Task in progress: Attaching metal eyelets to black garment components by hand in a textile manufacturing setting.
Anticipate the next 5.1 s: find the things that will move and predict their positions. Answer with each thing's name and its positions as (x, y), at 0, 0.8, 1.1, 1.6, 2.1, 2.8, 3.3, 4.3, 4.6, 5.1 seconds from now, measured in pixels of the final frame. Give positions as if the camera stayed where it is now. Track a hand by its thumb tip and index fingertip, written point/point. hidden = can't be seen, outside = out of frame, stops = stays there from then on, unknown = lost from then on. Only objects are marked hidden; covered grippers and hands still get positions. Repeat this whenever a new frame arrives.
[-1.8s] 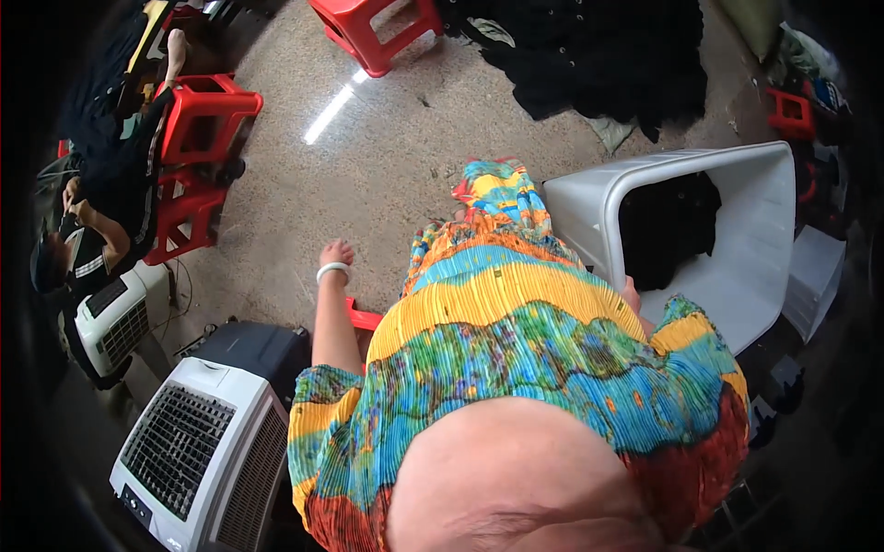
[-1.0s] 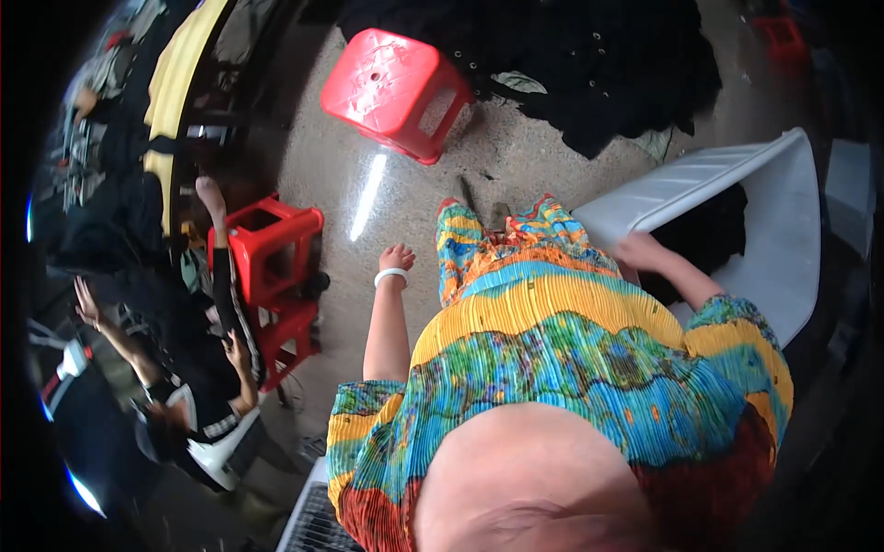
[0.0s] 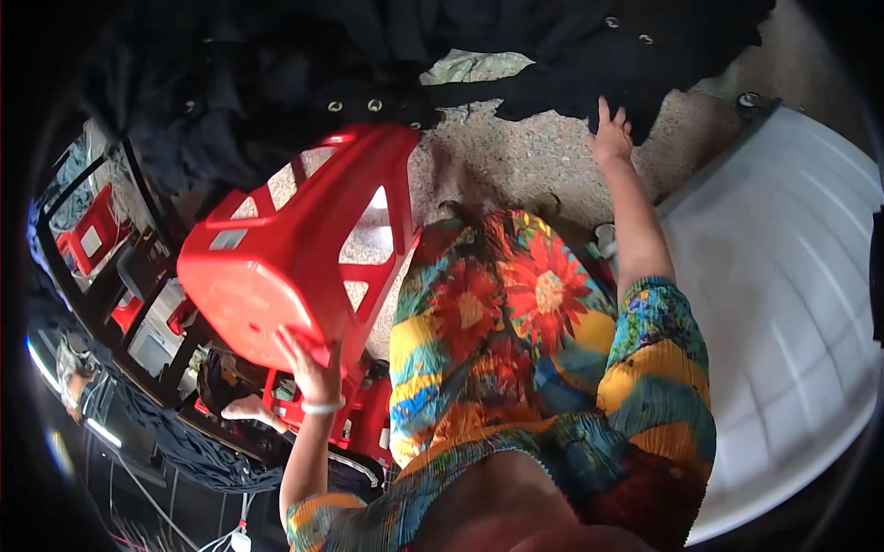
large white plastic bin: (773, 310) (773, 310) (773, 310) (773, 310) (783, 360) (686, 465) outside outside outside hidden
black garment with metal buttons: (615, 69) (617, 96) (585, 157) (831, 426) (755, 217) (755, 217) (755, 217) hidden hidden hidden
left hand: (339, 344)/(282, 325) (349, 324)/(293, 305) (346, 284)/(322, 255) (394, 346)/(383, 318) (421, 424)/(419, 412) (345, 419)/(347, 406) (355, 389)/(359, 391) (211, 368)/(213, 362) (153, 363)/(153, 360) (153, 347)/(148, 347)
right hand: (591, 136)/(602, 100) (588, 176)/(605, 161) (699, 505)/(717, 454) outside/(741, 546) (688, 425)/(690, 415) (622, 477)/(620, 456) (494, 505)/(521, 493) (225, 385)/(232, 369) (192, 393)/(206, 392) (103, 326)/(103, 317)

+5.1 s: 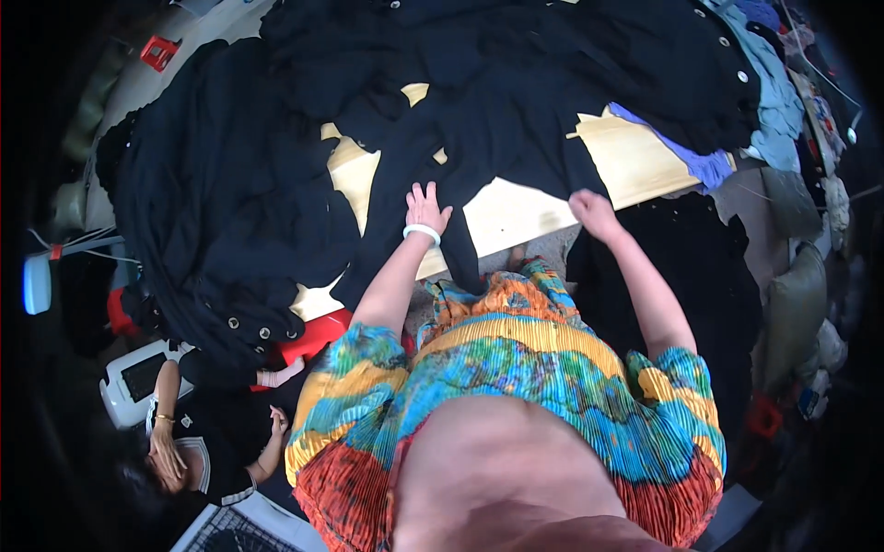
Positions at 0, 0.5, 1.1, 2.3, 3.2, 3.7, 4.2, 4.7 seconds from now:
black cardigan with round metal buttons: (490, 138) (483, 149) (523, 146) (480, 134) (479, 153) (458, 157) (456, 149) (465, 136)
left hand: (449, 210)/(431, 182) (424, 161)/(420, 155) (512, 48)/(493, 61) (493, 102)/(485, 124) (521, 167)/(510, 162) (506, 170)/(496, 164) (500, 165)/(492, 160) (496, 167)/(488, 165)
right hand: (572, 200)/(575, 201) (519, 99)/(528, 95) (519, 206)/(505, 193) (517, 110)/(515, 97) (529, 157)/(527, 150) (510, 157)/(511, 154) (519, 155)/(516, 154) (506, 143)/(498, 151)

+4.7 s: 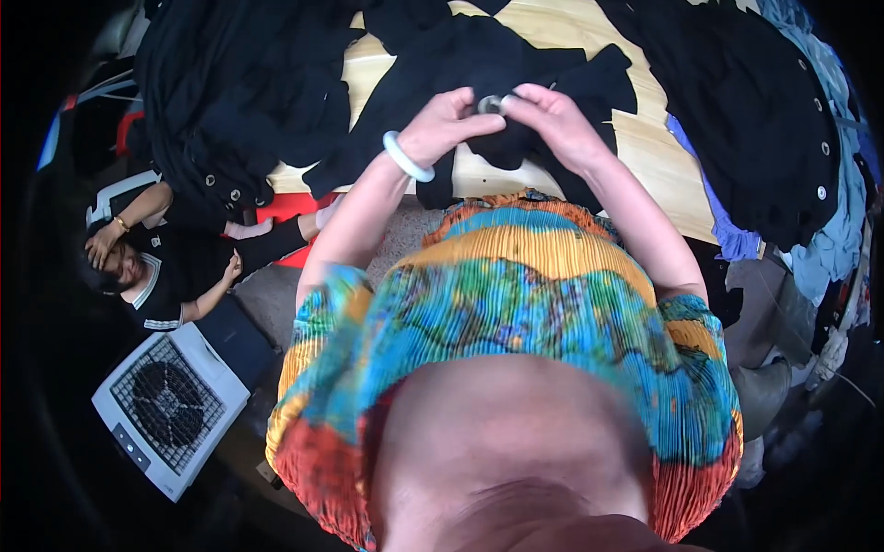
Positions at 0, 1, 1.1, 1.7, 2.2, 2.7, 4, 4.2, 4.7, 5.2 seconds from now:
black cardigan with round metal buttons: (483, 76) (496, 83) (491, 87) (483, 92) (487, 100) (486, 98) (493, 95) (487, 94) (486, 93) (490, 87)
left hand: (492, 123)/(488, 117) (414, 112)/(413, 101) (438, 134)/(431, 133) (463, 110)/(463, 101) (461, 118)/(457, 106) (472, 121)/(460, 112) (470, 110)/(463, 109) (471, 116)/(464, 118) (478, 117)/(469, 114) (478, 117)/(474, 113)
right hand: (508, 105)/(499, 109) (638, 91)/(626, 56) (621, 123)/(604, 101) (497, 138)/(500, 124) (501, 130)/(504, 128) (629, 165)/(632, 138) (501, 153)/(503, 130) (494, 142)/(496, 135) (497, 140)/(494, 133) (489, 133)/(488, 124)

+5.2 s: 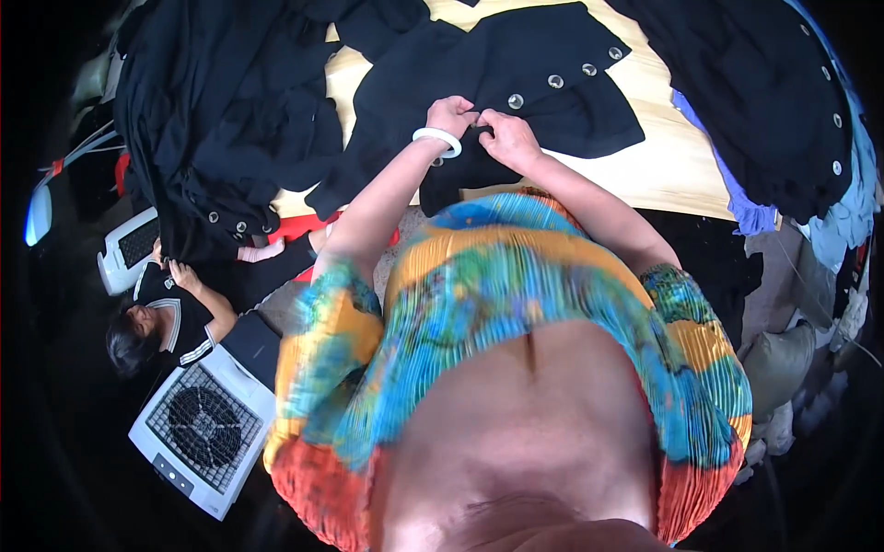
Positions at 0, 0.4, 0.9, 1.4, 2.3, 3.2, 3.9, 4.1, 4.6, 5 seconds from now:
left hand: (473, 115)/(469, 111) (479, 117)/(473, 110) (482, 127)/(481, 111) (474, 126)/(479, 107) (507, 97)/(495, 86) (513, 115)/(509, 92) (503, 105)/(510, 88) (504, 105)/(511, 88) (537, 85)/(533, 69) (550, 85)/(542, 81)
right hand: (487, 133)/(485, 124) (492, 131)/(490, 118) (491, 128)/(496, 124) (493, 132)/(488, 122) (522, 120)/(517, 111) (522, 113)/(528, 109) (528, 110)/(524, 104) (521, 114)/(519, 105) (572, 118)/(569, 111) (563, 111)/(561, 102)

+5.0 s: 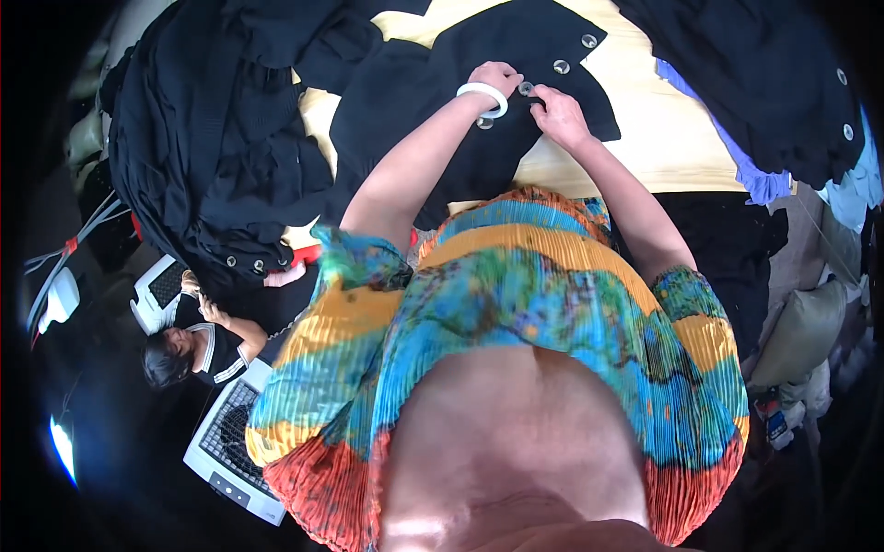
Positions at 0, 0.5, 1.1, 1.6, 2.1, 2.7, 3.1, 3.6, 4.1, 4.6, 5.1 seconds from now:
left hand: (520, 78)/(513, 74) (533, 86)/(521, 78) (516, 74)/(512, 76) (444, 34)/(448, 50) (526, 87)/(515, 84) (528, 91)/(518, 88) (526, 104)/(520, 89) (517, 97)/(520, 90) (510, 94)/(512, 85) (554, 85)/(546, 83) (548, 91)/(541, 87)
right hand: (537, 104)/(534, 95) (537, 112)/(537, 103) (536, 117)/(538, 110) (538, 119)/(534, 112) (536, 103)/(536, 92) (536, 105)/(537, 90) (534, 100)/(535, 90) (542, 99)/(535, 95) (562, 119)/(562, 112) (570, 101)/(564, 91) (561, 103)/(560, 91)

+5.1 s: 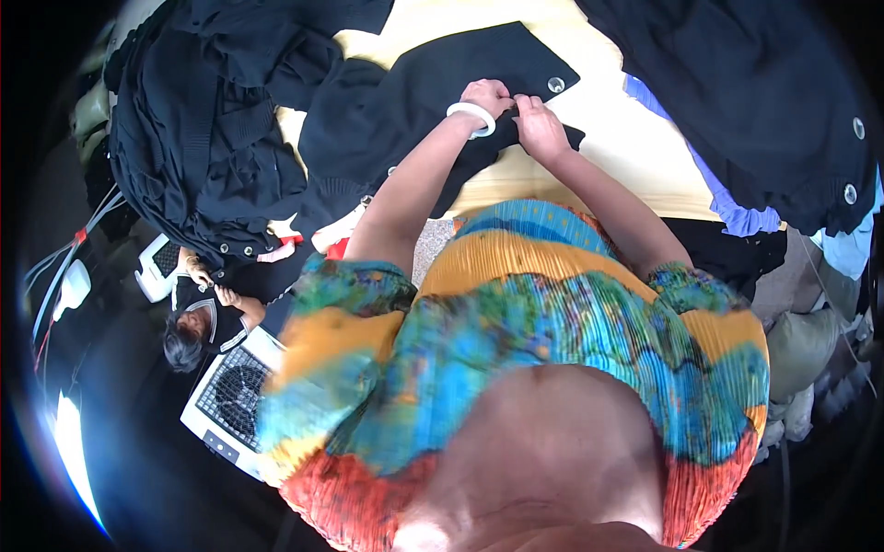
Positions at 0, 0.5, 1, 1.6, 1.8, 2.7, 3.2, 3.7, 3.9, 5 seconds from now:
black cardigan with round metal buttons: (421, 103) (425, 104) (424, 107) (431, 102) (432, 101) (427, 104) (423, 110) (405, 143) (400, 130) (450, 332)
left hand: (510, 103)/(505, 97) (507, 112)/(504, 102) (499, 107)/(500, 98) (556, 86)/(549, 79) (557, 86)/(549, 83) (536, 87)/(546, 80) (537, 96)/(530, 83) (423, 180)/(390, 132) (423, 166)/(395, 122) (457, 338)/(468, 327)
right hand: (520, 116)/(521, 104) (523, 114)/(520, 104) (519, 114)/(517, 108) (569, 108)/(565, 99) (567, 100)/(566, 89) (565, 94)/(562, 87) (549, 96)/(553, 93) (579, 124)/(596, 112) (555, 166)/(572, 152) (477, 357)/(470, 305)

